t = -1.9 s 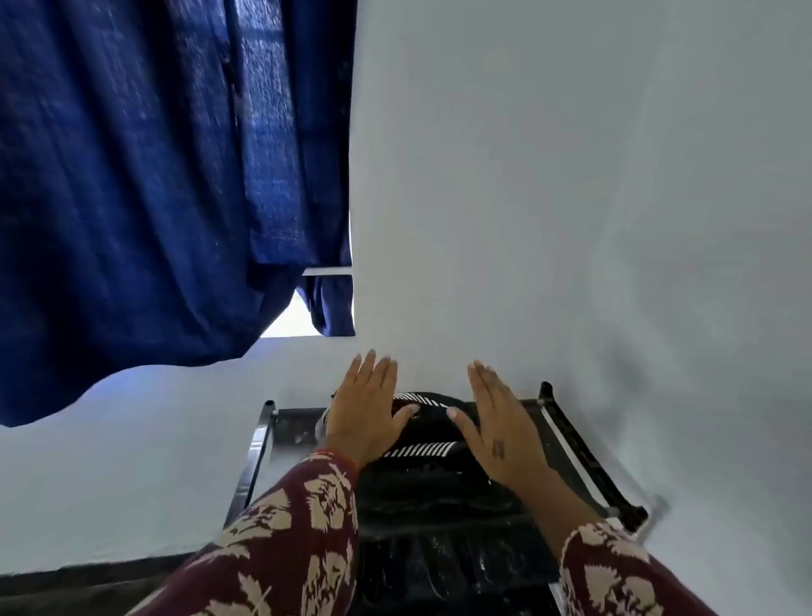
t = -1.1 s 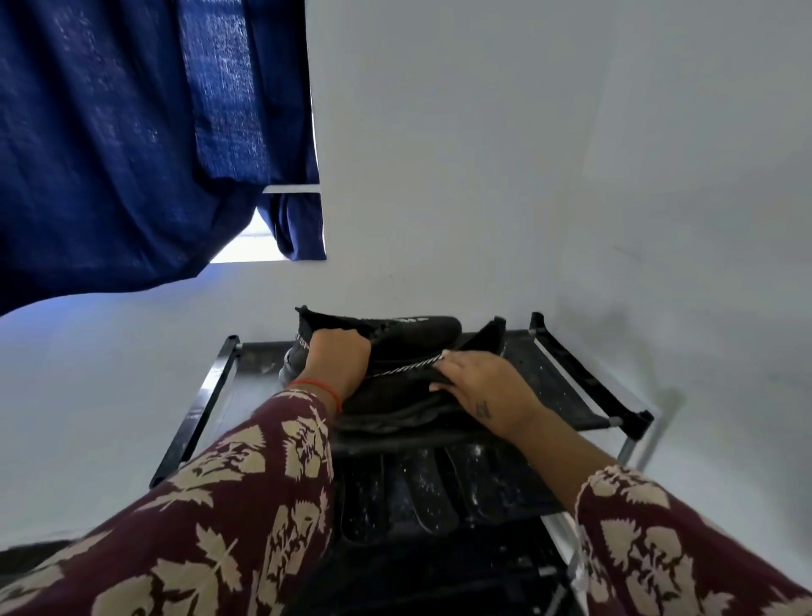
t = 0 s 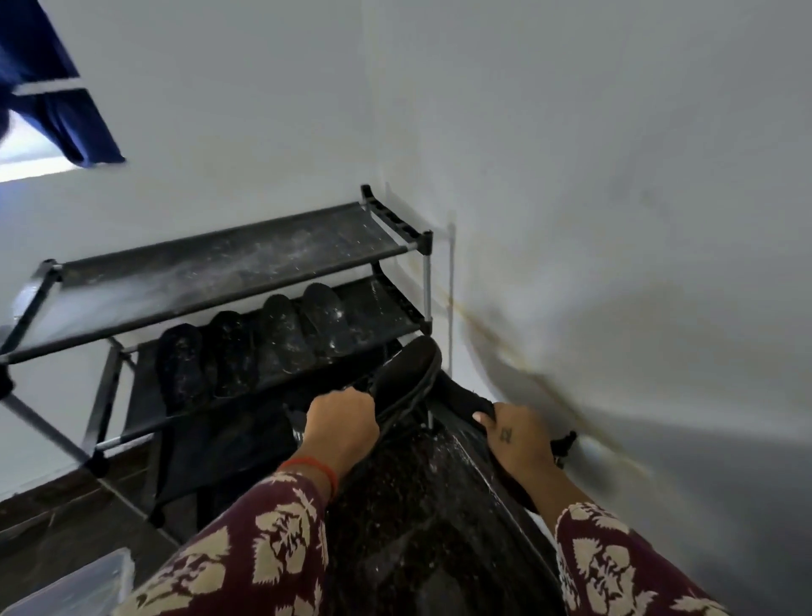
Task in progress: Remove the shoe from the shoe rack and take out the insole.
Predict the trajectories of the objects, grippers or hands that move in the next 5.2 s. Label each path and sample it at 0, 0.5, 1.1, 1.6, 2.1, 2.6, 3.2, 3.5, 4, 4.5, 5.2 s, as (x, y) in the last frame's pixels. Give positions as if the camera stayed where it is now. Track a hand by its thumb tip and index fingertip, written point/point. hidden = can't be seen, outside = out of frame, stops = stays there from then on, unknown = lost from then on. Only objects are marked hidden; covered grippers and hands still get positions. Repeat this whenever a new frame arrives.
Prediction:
black sneaker with white stripes: (378, 396) (411, 489) (422, 513) (420, 523) stops
black sneaker with white stripes: (485, 425) (477, 491) (478, 506) (470, 513) stops
black insole: (181, 368) (181, 368) (181, 368) (181, 368) (181, 368) (176, 372) (154, 386) (150, 495) outside outside outside
black insole: (232, 354) (232, 354) (232, 354) (232, 354) (232, 354) (215, 363) (203, 365) (195, 465) (218, 589) (226, 610) (210, 614)
left hand: (366, 400)/(358, 409) (408, 508)/(405, 511) (447, 535)/(439, 534) (409, 446)/(375, 416) (192, 392)/(139, 375) (174, 390)/(151, 389) (154, 421)/(155, 410) (156, 548)/(153, 517) outside outside (166, 546)/(141, 539)
right hand: (477, 402)/(493, 415) (477, 482)/(483, 491) (468, 519)/(478, 517) (433, 448)/(451, 437) (246, 369)/(275, 351) (250, 370)/(250, 378) (234, 390)/(235, 374) (243, 495)/(228, 477) (267, 600)/(247, 595) outside (206, 524)/(226, 482)

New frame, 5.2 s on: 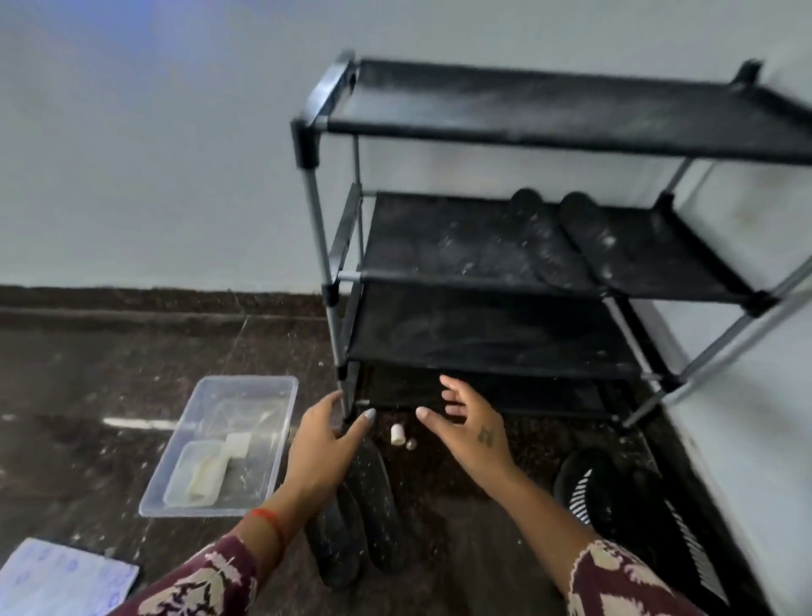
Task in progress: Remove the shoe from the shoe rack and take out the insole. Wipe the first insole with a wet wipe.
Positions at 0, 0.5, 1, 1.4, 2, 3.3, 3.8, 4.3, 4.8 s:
dark grey insole: (546, 239) (546, 239) (545, 238) (551, 247) (497, 421) (480, 489) (465, 461) stops
dark grey insole: (598, 241) (598, 241) (595, 240) (596, 256) (558, 438) (526, 490) (520, 468) stops
left hand: (378, 410)/(345, 387) (548, 281)/(509, 257) (548, 273)/(547, 271) (542, 290)/(548, 277) (483, 511)/(479, 482) (485, 494)/(454, 474) (403, 376)/(359, 358) (222, 400)/(167, 387) (189, 475)/(150, 457)
right hand: (417, 409)/(437, 374) (625, 254)/(642, 234) (613, 269)/(626, 278) (617, 284)/(617, 276) (580, 531)/(583, 503) (509, 503)/(534, 495) (411, 390)/(441, 373) (229, 400)/(270, 375) (180, 463)/(196, 432)

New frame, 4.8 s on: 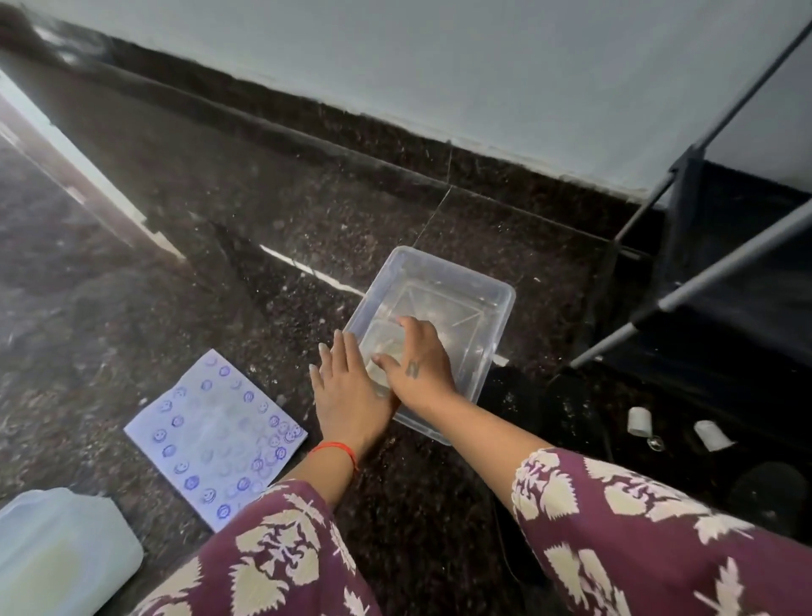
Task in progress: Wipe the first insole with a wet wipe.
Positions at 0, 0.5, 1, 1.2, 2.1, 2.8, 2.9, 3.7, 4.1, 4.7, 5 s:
black insole: (514, 425) (514, 425) (514, 425) (514, 425) (509, 463) (637, 462) (682, 471) hidden hidden outside outside
white wet wipe: (380, 365) (372, 364) (398, 342) (460, 335) (532, 479) (697, 468) (768, 475) hidden hidden hidden hidden
left hand: (381, 367)/(342, 326) (375, 380)/(351, 334) (417, 373)/(365, 328) (462, 371)/(416, 325) (497, 472)/(492, 459) (611, 460)/(625, 465) (682, 452)/(681, 448) unknown
right hand: (377, 350)/(397, 316) (376, 349)/(375, 347) (402, 337)/(402, 339) (459, 327)/(461, 327) (540, 455)/(539, 458) (693, 430)/(686, 442) (766, 432)/(757, 448) unknown

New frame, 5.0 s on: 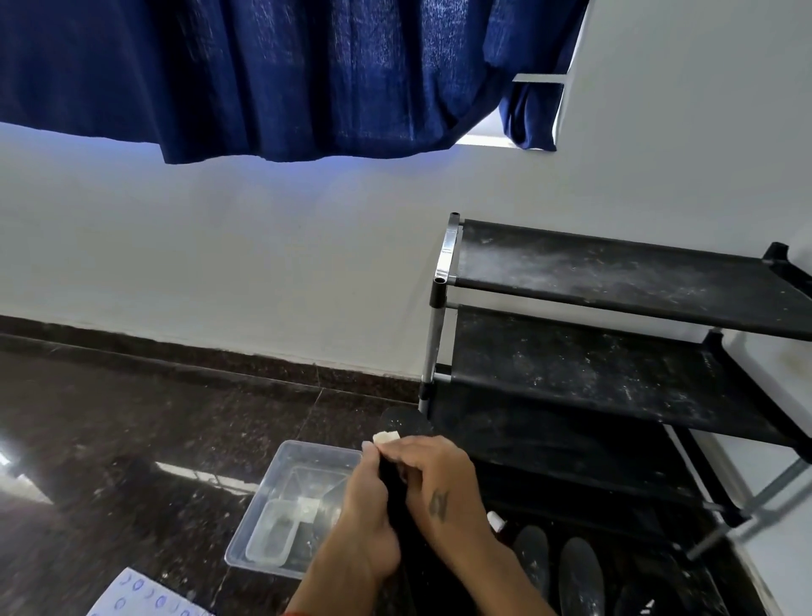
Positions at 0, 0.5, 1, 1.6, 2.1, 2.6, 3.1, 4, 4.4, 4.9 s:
black insole: (409, 527) (429, 507) (420, 515) (417, 518) (411, 528) stops
white wet wipe: (387, 439) (439, 420) (439, 425) (415, 456) (400, 440) (432, 431) (440, 436) (441, 419) (411, 461) (412, 428)
left hand: (371, 437)/(423, 452) (385, 427)/(450, 448) (379, 425)/(447, 454) (388, 420)/(453, 460) (378, 415)/(452, 461) (389, 415)/(448, 455) (382, 418)/(438, 461) (399, 418)/(454, 463) (390, 408)/(447, 465) (387, 411)/(449, 457)
right hand: (386, 452)/(370, 445) (441, 425)/(428, 413) (454, 435)/(432, 421) (439, 463)/(409, 459) (402, 450)/(390, 437) (436, 442)/(423, 418) (466, 448)/(439, 440) (443, 434)/(434, 402) (431, 461)/(406, 464) (414, 445)/(403, 417)

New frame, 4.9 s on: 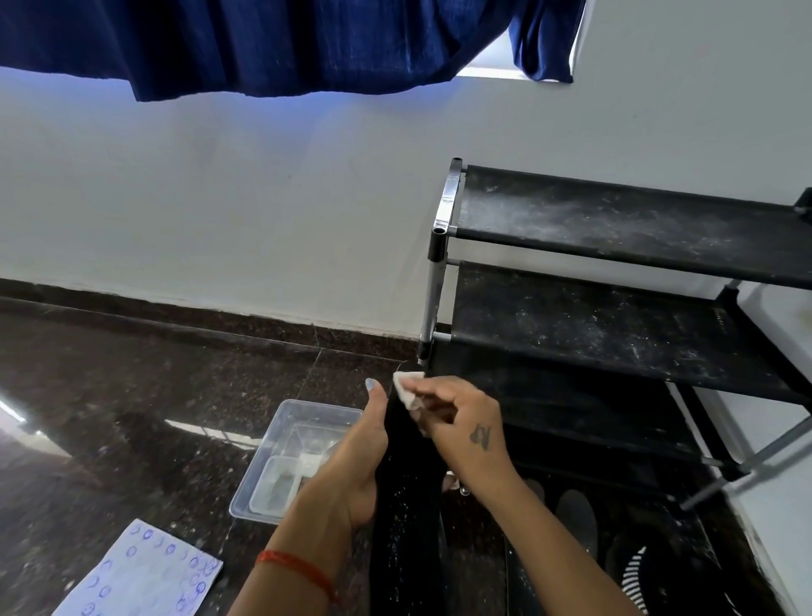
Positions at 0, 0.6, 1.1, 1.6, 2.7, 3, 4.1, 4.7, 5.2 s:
white wet wipe: (409, 389) (424, 394) (436, 412) (425, 432) (437, 403) (408, 441) (387, 432) (426, 425) (418, 400)
left hand: (382, 371)/(447, 418) (383, 367)/(453, 418) (375, 369)/(433, 415) (370, 369)/(430, 413) (376, 376)/(432, 421) (368, 376)/(418, 417) (369, 380)/(427, 423) (370, 375)/(426, 411) (385, 377)/(449, 423)
right hand: (411, 407)/(399, 378) (440, 404)/(417, 387) (459, 416)/(435, 416) (443, 446)/(419, 442) (449, 415)/(428, 400) (431, 450)/(406, 444) (405, 442)/(378, 435) (437, 438)/(418, 428) (425, 414)/(409, 391)

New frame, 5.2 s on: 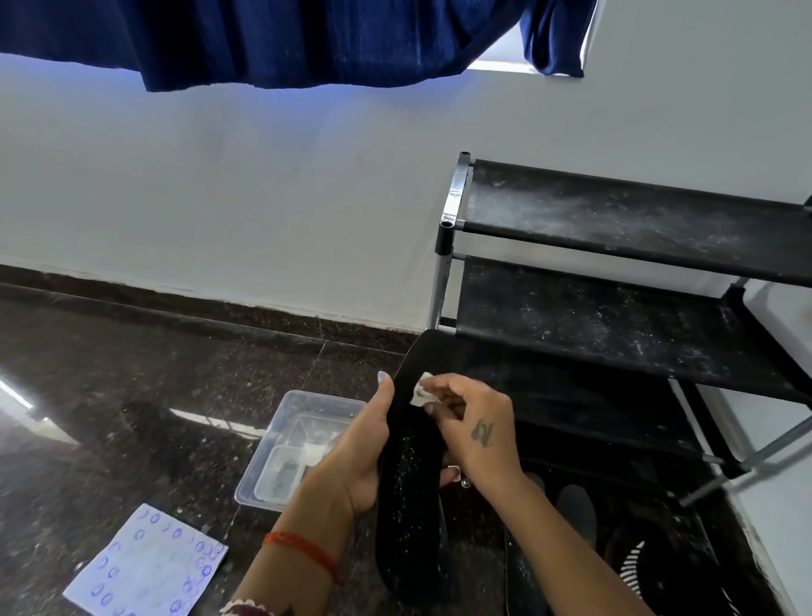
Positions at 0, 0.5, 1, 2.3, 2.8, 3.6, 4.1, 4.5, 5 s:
black insole: (412, 462) (409, 457) (410, 483) (405, 463) (416, 452) (411, 464) (413, 452) (408, 452) (407, 457)
white wet wipe: (424, 391) (437, 394) (395, 448) (387, 433) (424, 412) (400, 413) (427, 410) (439, 429) (395, 453)
left hand: (392, 368)/(453, 414) (376, 370)/(441, 403) (380, 385)/(432, 434) (373, 370)/(420, 425) (378, 371)/(439, 397) (387, 375)/(444, 412) (379, 367)/(439, 393) (372, 368)/(426, 393) (375, 369)/(420, 395)
right hand: (430, 404)/(415, 382) (454, 399)/(433, 400) (404, 456)/(381, 455) (384, 454)/(374, 436) (433, 427)/(416, 392) (406, 418)/(388, 391) (444, 424)/(415, 403) (457, 432)/(430, 425) (419, 459)/(387, 456)

